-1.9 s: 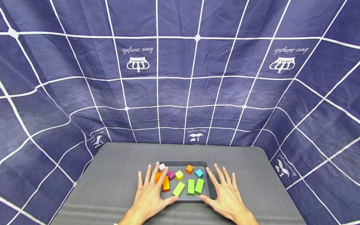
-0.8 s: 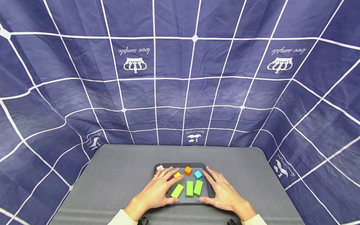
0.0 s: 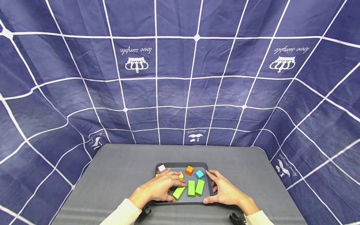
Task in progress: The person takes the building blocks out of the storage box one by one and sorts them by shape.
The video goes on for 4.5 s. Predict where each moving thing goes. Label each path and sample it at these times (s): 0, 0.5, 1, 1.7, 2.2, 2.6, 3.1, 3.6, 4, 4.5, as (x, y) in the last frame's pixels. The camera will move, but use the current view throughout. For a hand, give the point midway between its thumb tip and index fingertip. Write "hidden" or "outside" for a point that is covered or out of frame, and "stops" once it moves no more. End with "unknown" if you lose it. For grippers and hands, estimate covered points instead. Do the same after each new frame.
green rectangular block: (179, 192) (179, 192) (178, 191) (166, 183) (156, 173) (152, 171) (152, 173) (152, 172) stops
left hand: (178, 196) (179, 195) (177, 194) (165, 186) (154, 175) (150, 173) (150, 175) (150, 174) (151, 173) (156, 174)

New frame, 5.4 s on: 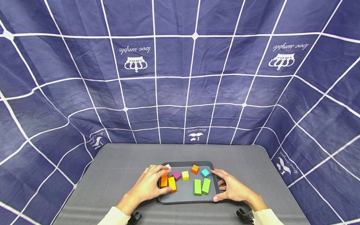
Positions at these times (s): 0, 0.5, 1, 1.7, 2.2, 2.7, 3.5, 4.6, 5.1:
orange rectangular block: (172, 184) (172, 184) (172, 183) (173, 185) (173, 185) (171, 183) (167, 179) (156, 174) (149, 173)
left hand: (169, 183) (171, 186) (171, 188) (171, 188) (172, 188) (170, 186) (167, 182) (155, 176) (148, 175)

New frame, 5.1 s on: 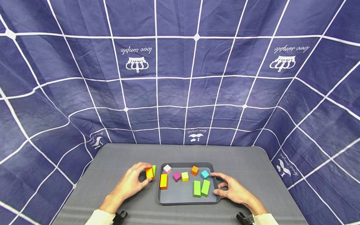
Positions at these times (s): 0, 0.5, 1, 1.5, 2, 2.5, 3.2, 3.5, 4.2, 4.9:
left hand: (148, 175) (143, 174) (142, 173) (142, 174) (144, 172) (155, 175) (165, 182) stops

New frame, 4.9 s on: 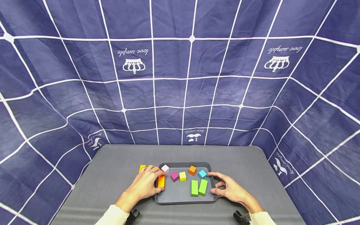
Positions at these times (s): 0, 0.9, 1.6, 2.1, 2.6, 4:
orange rectangular block: (161, 181) (161, 180) (158, 177) (152, 174) (146, 171) (133, 167)
left hand: (161, 184) (161, 182) (158, 179) (152, 176) (145, 172) (132, 169)

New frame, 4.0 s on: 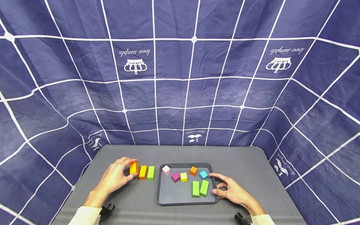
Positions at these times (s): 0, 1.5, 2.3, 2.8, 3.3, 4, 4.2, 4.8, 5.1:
left hand: (133, 170) (134, 173) (148, 168) (168, 177) (182, 179) (193, 182) (196, 185) (198, 191) (197, 193)

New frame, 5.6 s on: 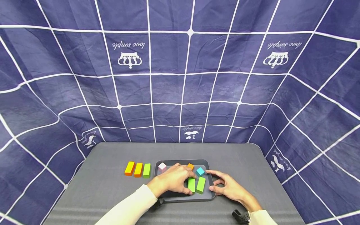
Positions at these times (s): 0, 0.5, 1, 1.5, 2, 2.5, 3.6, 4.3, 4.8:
green rectangular block: (191, 184) (189, 182) (183, 178) (175, 175) (166, 172) (157, 169) (140, 164) (129, 163) (121, 164)
left hand: (193, 190) (190, 185) (184, 180) (175, 177) (165, 174) (156, 170) (139, 165) (126, 164) (118, 166)

